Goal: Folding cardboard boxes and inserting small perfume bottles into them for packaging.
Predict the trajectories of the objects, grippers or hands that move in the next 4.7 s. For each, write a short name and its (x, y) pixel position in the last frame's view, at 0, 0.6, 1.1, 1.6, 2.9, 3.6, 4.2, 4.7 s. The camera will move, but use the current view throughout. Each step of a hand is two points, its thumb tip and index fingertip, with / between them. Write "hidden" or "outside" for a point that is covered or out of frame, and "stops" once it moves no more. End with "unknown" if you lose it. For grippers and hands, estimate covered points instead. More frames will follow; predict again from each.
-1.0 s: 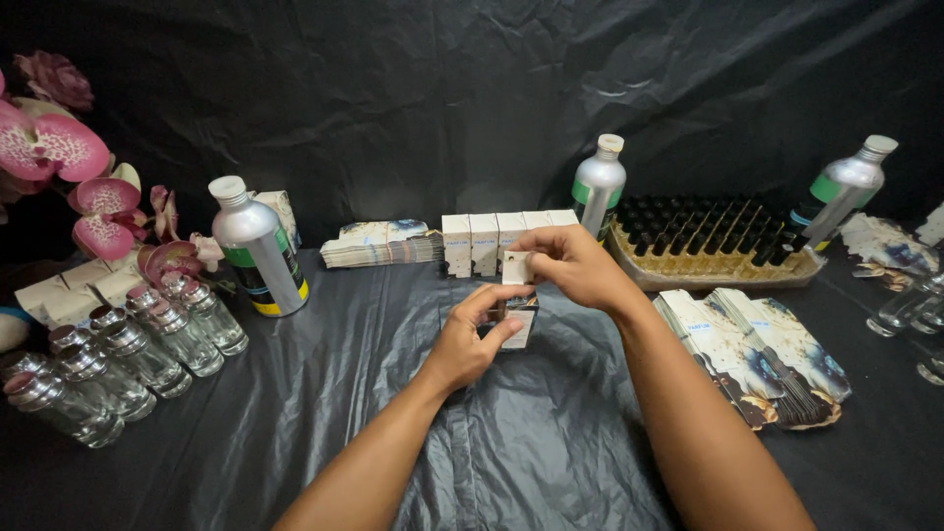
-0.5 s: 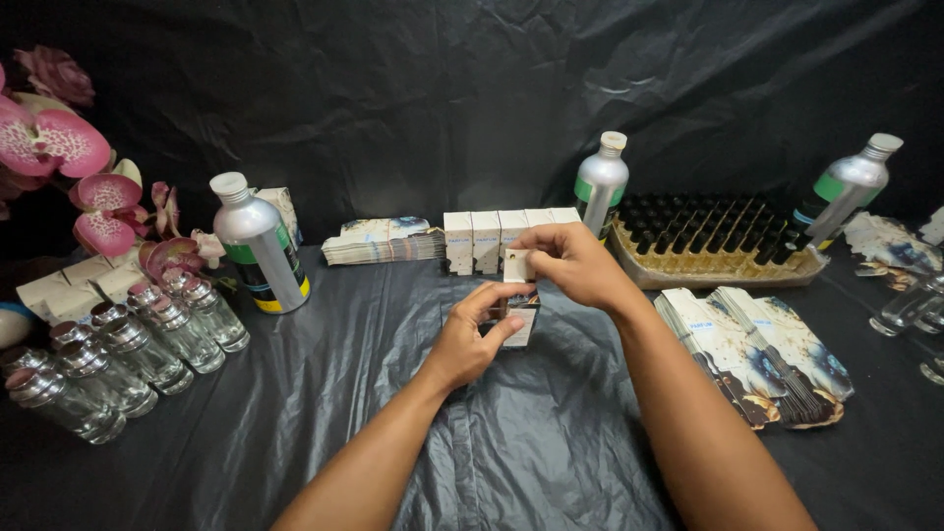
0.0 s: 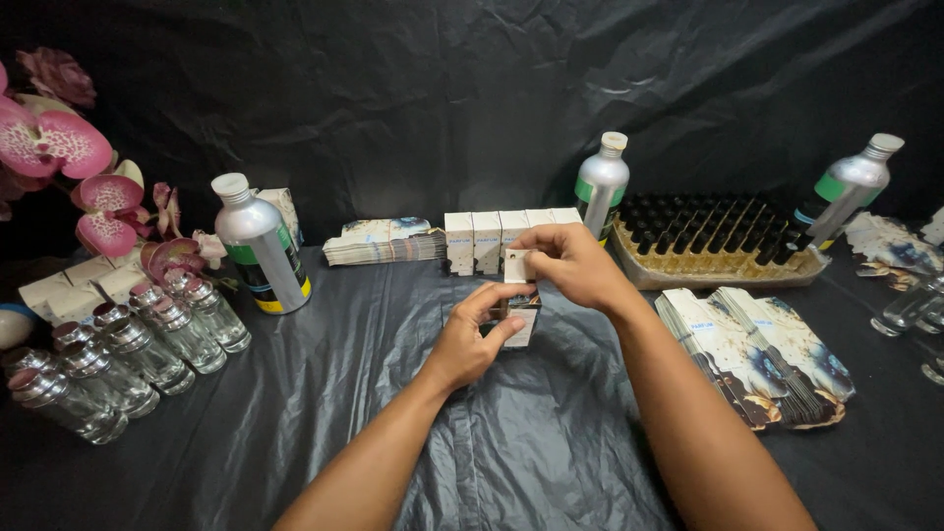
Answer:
small white printed perfume box: (518, 316) (517, 315) (518, 315) (518, 314) (511, 309) (508, 307) (510, 306) (419, 257)
left hand: (524, 317)/(533, 288) (524, 318)/(532, 289) (524, 319)/(533, 289) (524, 318)/(533, 289) (514, 306)/(505, 278) (511, 306)/(491, 282) (521, 312)/(498, 269) (422, 258)/(393, 215)
right hand: (527, 258)/(509, 253) (528, 260)/(508, 252) (523, 258)/(509, 255) (520, 257)/(508, 256) (518, 286)/(511, 271) (513, 301)/(512, 287) (497, 290)/(520, 282) (533, 255)/(529, 213)

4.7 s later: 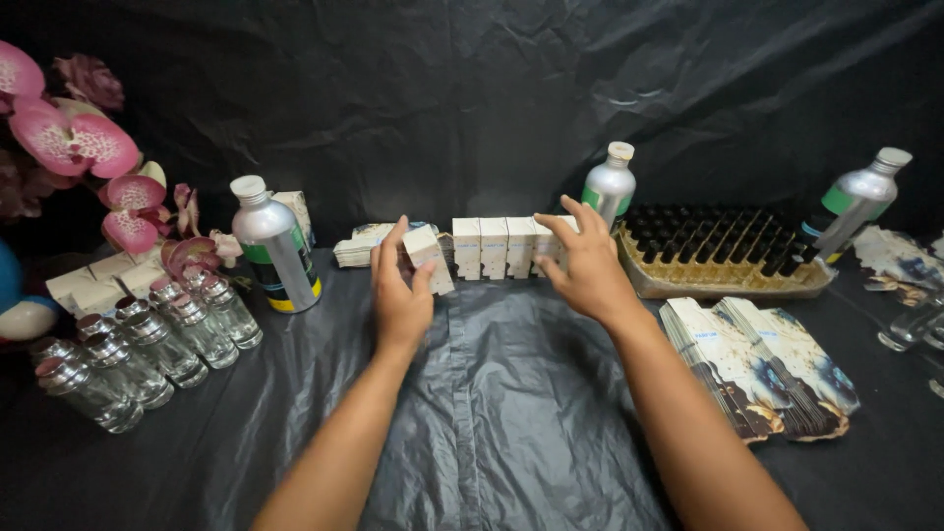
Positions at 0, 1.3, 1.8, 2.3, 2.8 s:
small white printed perfume box: (428, 261) (441, 250) stops
left hand: (430, 262)/(403, 219) (446, 255)/(444, 220) (454, 260)/(444, 221) (492, 260)/(489, 230) (557, 261)/(560, 256)
right hand: (540, 262)/(537, 220) (543, 283)/(538, 230) (541, 284)/(538, 229) (542, 284)/(534, 228) (572, 260)/(568, 254)

